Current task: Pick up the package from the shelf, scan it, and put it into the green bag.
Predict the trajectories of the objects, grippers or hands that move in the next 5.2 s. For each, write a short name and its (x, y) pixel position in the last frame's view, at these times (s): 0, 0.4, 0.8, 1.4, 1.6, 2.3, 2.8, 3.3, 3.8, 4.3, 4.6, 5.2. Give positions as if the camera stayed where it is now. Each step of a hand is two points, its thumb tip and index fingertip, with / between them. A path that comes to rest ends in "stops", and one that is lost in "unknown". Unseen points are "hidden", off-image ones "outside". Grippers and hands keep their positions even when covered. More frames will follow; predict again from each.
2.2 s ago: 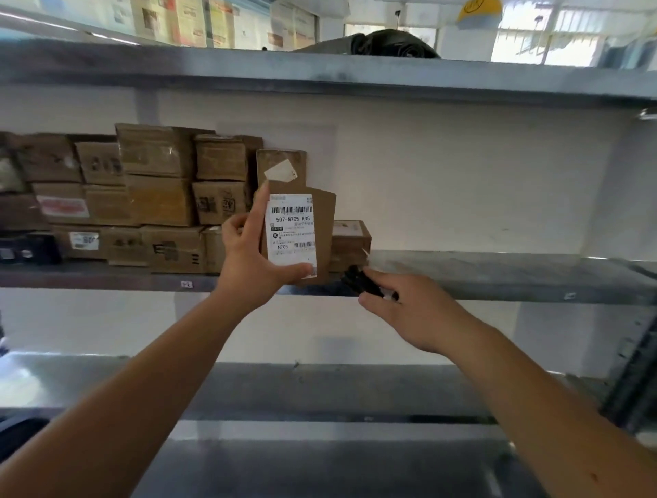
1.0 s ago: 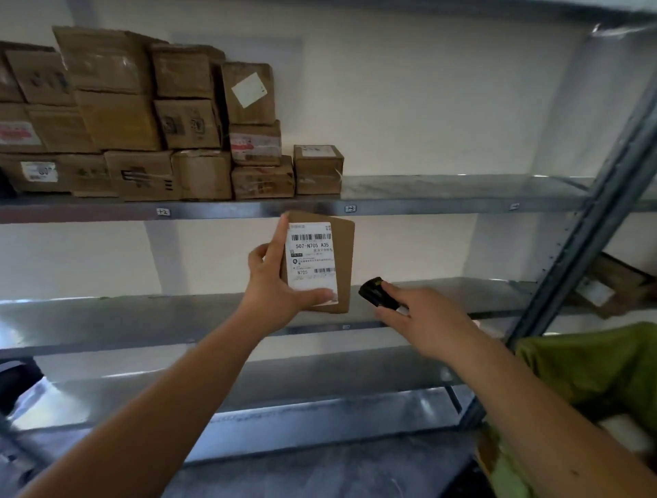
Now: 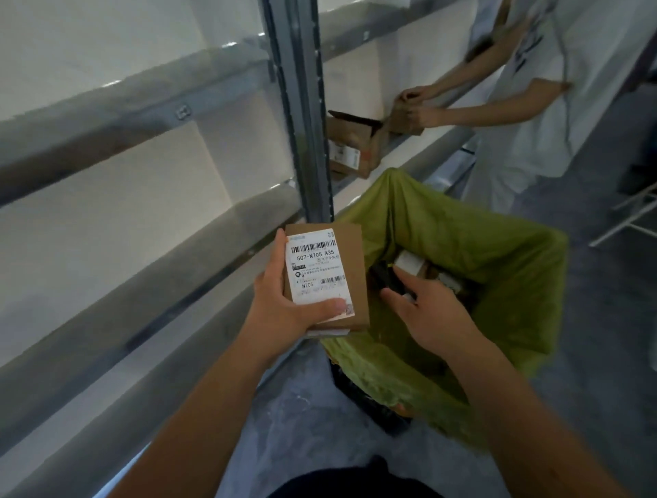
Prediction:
black handheld barcode scanner: (388, 277) (449, 280) (452, 273) (479, 308) (481, 310) (495, 326) (485, 324) (479, 322) (476, 323) (457, 308) (449, 301) (443, 298)
brown box with barcode label: (325, 277) (390, 253) (399, 244) (412, 301) (419, 311) (449, 331) (430, 340) (429, 343) (432, 336) (427, 337) stops
left hand: (344, 306)/(282, 233) (405, 273)/(358, 218) (404, 266)/(387, 213) (419, 309)/(411, 272) (427, 319)/(411, 286) (452, 330)/(433, 309) (429, 340)/(419, 323) (423, 343)/(421, 333) (415, 342)/(414, 325) (409, 314)/(411, 293) (398, 293)/(402, 269) (390, 302)/(380, 268)
right hand: (384, 285)/(395, 261) (444, 283)/(457, 270) (445, 275)/(465, 269) (470, 306)/(498, 309) (474, 311)/(498, 310) (490, 328)/(508, 324) (481, 326)/(497, 321) (474, 324)/(492, 319) (467, 325)/(487, 318) (450, 316)/(475, 303) (441, 309)/(471, 293) (440, 305)/(455, 279)

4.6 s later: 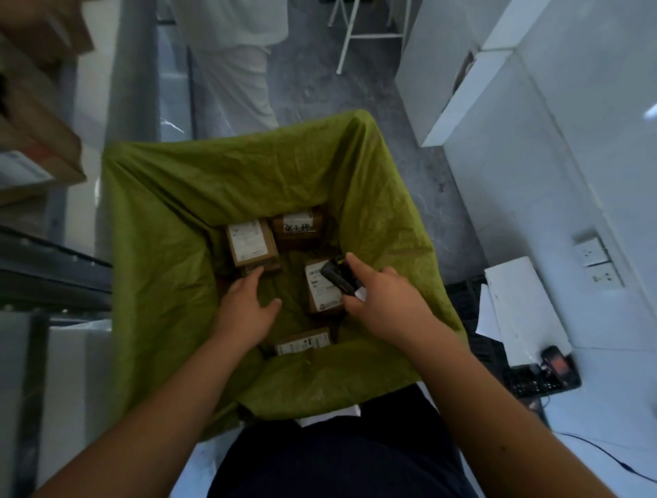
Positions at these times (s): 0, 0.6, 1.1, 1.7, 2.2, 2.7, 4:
black handheld barcode scanner: (341, 275) (344, 292) (259, 470) hidden hidden hidden hidden
left hand: (278, 296)/(257, 263) (299, 348)/(250, 319) outside unknown
right hand: (343, 293)/(349, 247) (350, 306)/(335, 259) (279, 487)/(229, 438) unknown

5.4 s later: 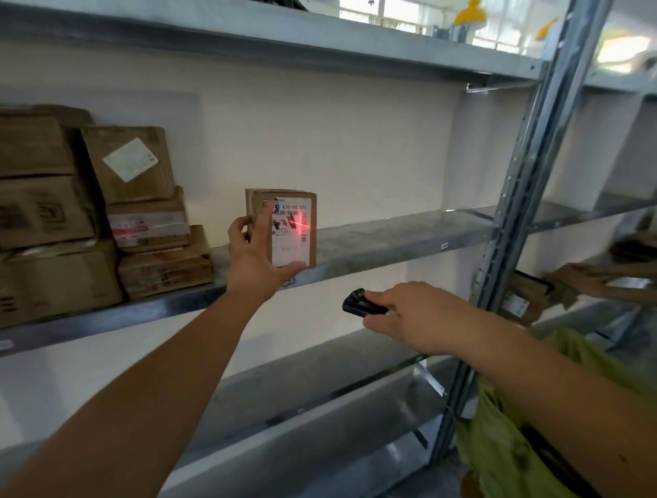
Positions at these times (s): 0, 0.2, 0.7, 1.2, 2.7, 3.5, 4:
black handheld barcode scanner: (363, 305) (374, 316) (382, 313) (511, 410) outside outside outside
small box with black-marked label: (284, 229) (281, 230) (309, 263) (455, 368) (575, 482) outside outside
left hand: (303, 268)/(269, 204) (302, 267)/(268, 203) (336, 306)/(290, 233) (469, 421)/(424, 329) outside/(559, 462) outside/(546, 496) outside
right hand: (364, 314)/(363, 287) (373, 326)/(373, 298) (379, 323)/(383, 297) (507, 418)/(514, 395) (656, 493)/outside outside outside

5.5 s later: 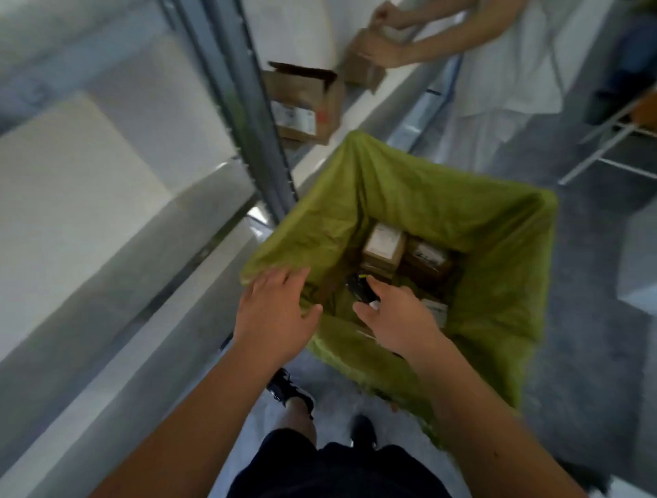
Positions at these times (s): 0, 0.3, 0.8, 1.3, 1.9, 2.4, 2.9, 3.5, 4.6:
black handheld barcode scanner: (362, 290) (218, 290) outside hidden hidden hidden hidden hidden hidden
left hand: (320, 302)/(304, 264) (158, 351)/(114, 310) outside unknown
right hand: (357, 299)/(366, 272) (215, 311)/(220, 275) outside unknown

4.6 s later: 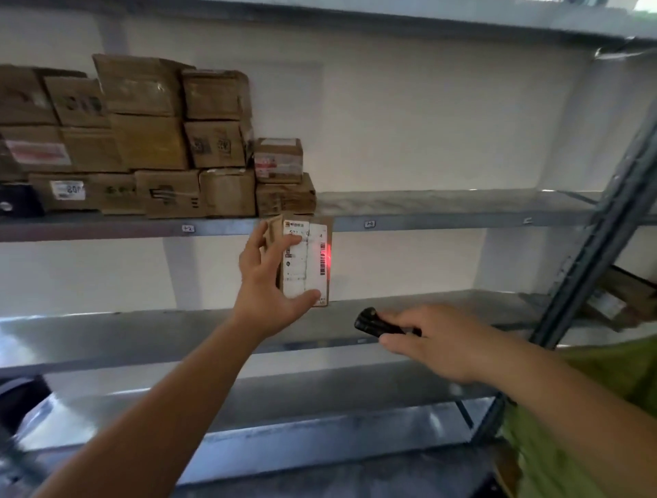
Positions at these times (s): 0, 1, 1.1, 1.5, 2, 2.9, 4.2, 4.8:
black handheld barcode scanner: (377, 324) (393, 369) (391, 369) (395, 359) (499, 393) outside outside outside
box with white diamond sticker: (301, 260) (307, 289) (305, 289) (314, 299) (425, 341) (656, 406) (584, 471) (584, 471)
left hand: (320, 295)/(300, 240) (322, 323)/(307, 270) (320, 323)/(305, 271) (330, 334)/(314, 280) (435, 379)/(425, 321) outside (574, 465)/(586, 458) (609, 461)/(622, 447)
right hand: (378, 334)/(367, 306) (395, 381)/(386, 349) (395, 381)/(385, 350) (396, 369)/(391, 343) (495, 396)/(491, 386) outside (656, 480)/outside outside

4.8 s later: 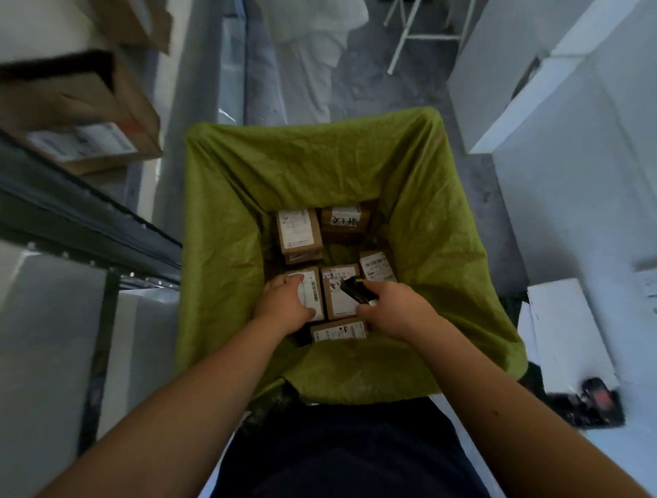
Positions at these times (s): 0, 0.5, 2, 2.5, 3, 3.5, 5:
black handheld barcode scanner: (358, 291) (349, 313) hidden hidden hidden hidden hidden
left hand: (314, 310)/(299, 271) (325, 358)/(276, 330) unknown
right hand: (358, 303)/(365, 275) (358, 332)/(342, 305) unknown

